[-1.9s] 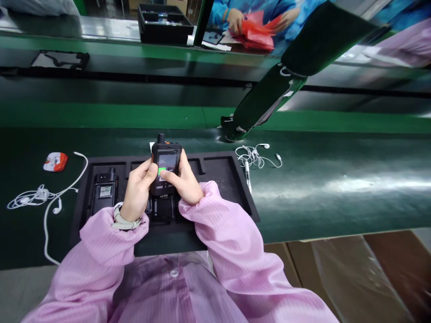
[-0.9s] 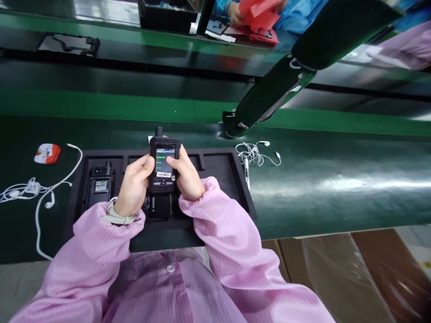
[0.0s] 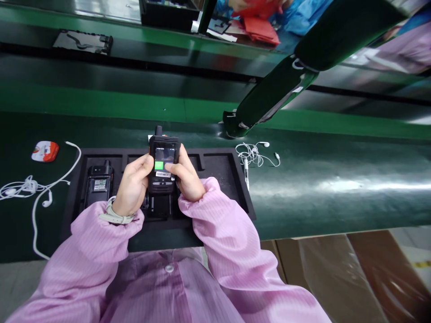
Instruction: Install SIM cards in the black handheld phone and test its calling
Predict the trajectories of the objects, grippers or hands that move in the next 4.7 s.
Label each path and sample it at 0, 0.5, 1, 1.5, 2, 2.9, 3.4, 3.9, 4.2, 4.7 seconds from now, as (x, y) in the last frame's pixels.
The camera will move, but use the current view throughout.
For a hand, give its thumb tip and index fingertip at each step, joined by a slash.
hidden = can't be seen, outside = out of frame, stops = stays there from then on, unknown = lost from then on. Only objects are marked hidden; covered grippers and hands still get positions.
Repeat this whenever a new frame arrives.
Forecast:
black handheld phone with antenna: (164, 164) (164, 165) (165, 165) (165, 165) (165, 164) (167, 163) (177, 174) (170, 163) stops
left hand: (160, 154)/(160, 167) (162, 155)/(155, 171) (161, 154)/(163, 165) (161, 154)/(166, 160) (162, 155)/(162, 167) (164, 156)/(162, 170) (153, 180)/(158, 178) (154, 164)/(165, 167) (160, 159)/(165, 165) (161, 157)/(165, 164)
right hand: (164, 165)/(163, 145) (158, 166)/(162, 148) (167, 160)/(162, 142) (168, 152)/(162, 141) (164, 162)/(164, 144) (167, 159)/(166, 144) unknown

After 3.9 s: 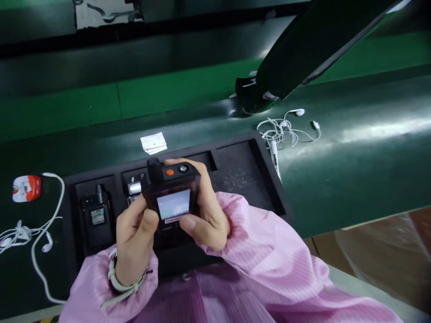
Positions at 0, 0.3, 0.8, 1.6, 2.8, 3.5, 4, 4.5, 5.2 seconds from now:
left hand: (149, 206)/(166, 197) (156, 198)/(166, 197) (157, 197)/(166, 196) (155, 198)/(167, 197) (155, 198)/(167, 198) (157, 199)/(170, 181) unknown
right hand: (174, 218)/(167, 164) (170, 203)/(165, 167) (164, 207)/(164, 166) (166, 211)/(166, 168) (165, 212)/(167, 169) (163, 204)/(165, 170) unknown

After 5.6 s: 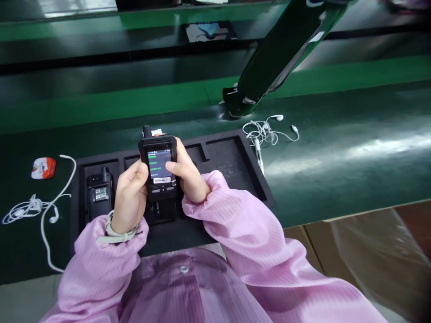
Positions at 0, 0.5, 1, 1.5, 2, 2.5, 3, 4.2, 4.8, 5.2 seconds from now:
left hand: (150, 160)/(161, 161) (147, 161)/(161, 160) (149, 167)/(162, 158) (152, 165)/(164, 156) (151, 164)/(165, 158) (151, 166)/(161, 169) (149, 163)/(162, 161) (150, 162)/(159, 172) (149, 168)/(161, 162) (151, 160)/(162, 161)
right hand: (163, 164)/(155, 140) (161, 172)/(157, 138) (161, 173)/(161, 137) (168, 160)/(162, 142) (173, 163)/(162, 141) (172, 165)/(164, 141) (169, 163)/(162, 141) (159, 173)/(160, 143) (158, 175)/(162, 142) (164, 162)/(156, 144)

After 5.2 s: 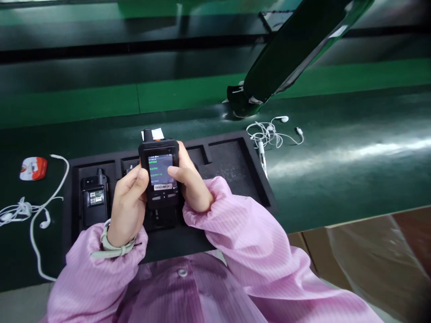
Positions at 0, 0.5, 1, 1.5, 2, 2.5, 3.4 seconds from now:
left hand: (150, 166)/(162, 166) (152, 165)/(162, 169) (153, 166)/(161, 170) (155, 167)/(153, 183) (156, 167)/(150, 188) (154, 166)/(150, 187) (154, 168)/(155, 165)
right hand: (166, 168)/(157, 146) (158, 177)/(158, 149) (156, 175)/(157, 150) (166, 159)/(153, 148) (162, 168)/(161, 131) (163, 174)/(159, 130) (165, 164)/(161, 129)

